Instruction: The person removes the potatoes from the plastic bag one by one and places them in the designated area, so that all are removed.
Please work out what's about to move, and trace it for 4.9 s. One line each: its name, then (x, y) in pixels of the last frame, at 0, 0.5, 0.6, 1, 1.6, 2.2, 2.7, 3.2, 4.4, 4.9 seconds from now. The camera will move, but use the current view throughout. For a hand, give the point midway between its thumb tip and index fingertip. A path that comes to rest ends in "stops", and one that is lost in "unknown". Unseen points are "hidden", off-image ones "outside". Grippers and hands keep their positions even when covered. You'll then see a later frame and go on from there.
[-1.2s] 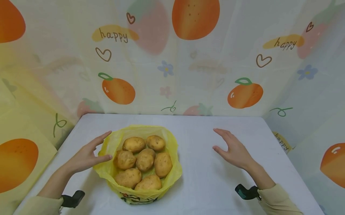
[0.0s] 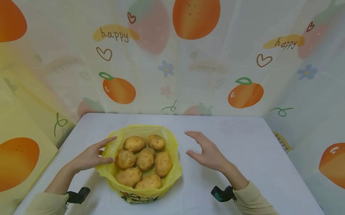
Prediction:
oval yellow-brown potato: (163, 164) (163, 164) (163, 164) (163, 164) (163, 164) (163, 164) (163, 164) (163, 164) (164, 160) (168, 155)
right hand: (183, 143) (167, 148) (163, 150) (157, 154) (158, 155) (160, 157) (160, 158) (159, 159) (160, 158) (164, 153)

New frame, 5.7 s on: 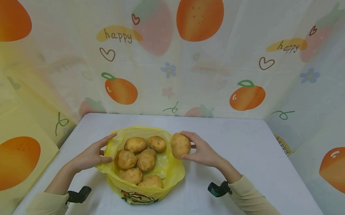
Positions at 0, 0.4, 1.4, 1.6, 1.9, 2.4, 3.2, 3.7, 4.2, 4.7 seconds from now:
oval yellow-brown potato: (181, 146) (186, 143) (198, 135) (199, 133) (200, 132) stops
right hand: (177, 145) (183, 141) (195, 133) (196, 131) (198, 130) (199, 131) (200, 129) stops

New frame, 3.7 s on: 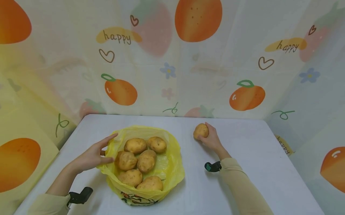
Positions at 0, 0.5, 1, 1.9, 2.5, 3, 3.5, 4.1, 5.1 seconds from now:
right hand: (199, 129) (199, 129) (199, 128) (201, 128) (202, 125) (199, 123) (190, 125) (175, 136) (152, 162)

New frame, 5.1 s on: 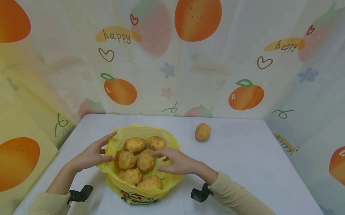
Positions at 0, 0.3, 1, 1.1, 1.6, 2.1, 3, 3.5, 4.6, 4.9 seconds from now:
long yellow-brown potato: (150, 183) (150, 183) (150, 183) (150, 183) (150, 182) (150, 182) (153, 177) (154, 171) (167, 154) (174, 148)
right hand: (151, 161) (149, 166) (146, 176) (146, 177) (147, 180) (147, 181) (149, 175) (151, 168) (164, 151) (170, 147)

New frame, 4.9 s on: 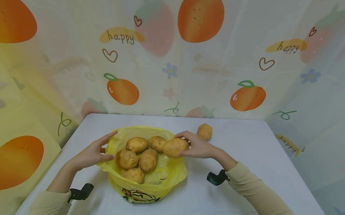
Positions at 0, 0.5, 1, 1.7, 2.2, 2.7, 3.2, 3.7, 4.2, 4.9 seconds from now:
long yellow-brown potato: (176, 148) (188, 142) (199, 136) (213, 128) (219, 127) (222, 129) (221, 133) stops
right hand: (173, 147) (185, 139) (196, 134) (210, 125) (217, 124) (221, 126) (219, 129) stops

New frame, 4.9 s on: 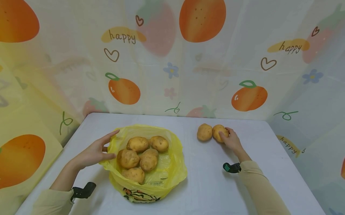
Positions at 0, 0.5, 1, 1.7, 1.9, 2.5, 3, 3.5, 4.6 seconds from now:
right hand: (219, 130) (220, 129) (219, 130) (219, 129) (220, 127) (214, 123) (204, 121) (192, 120) (159, 127)

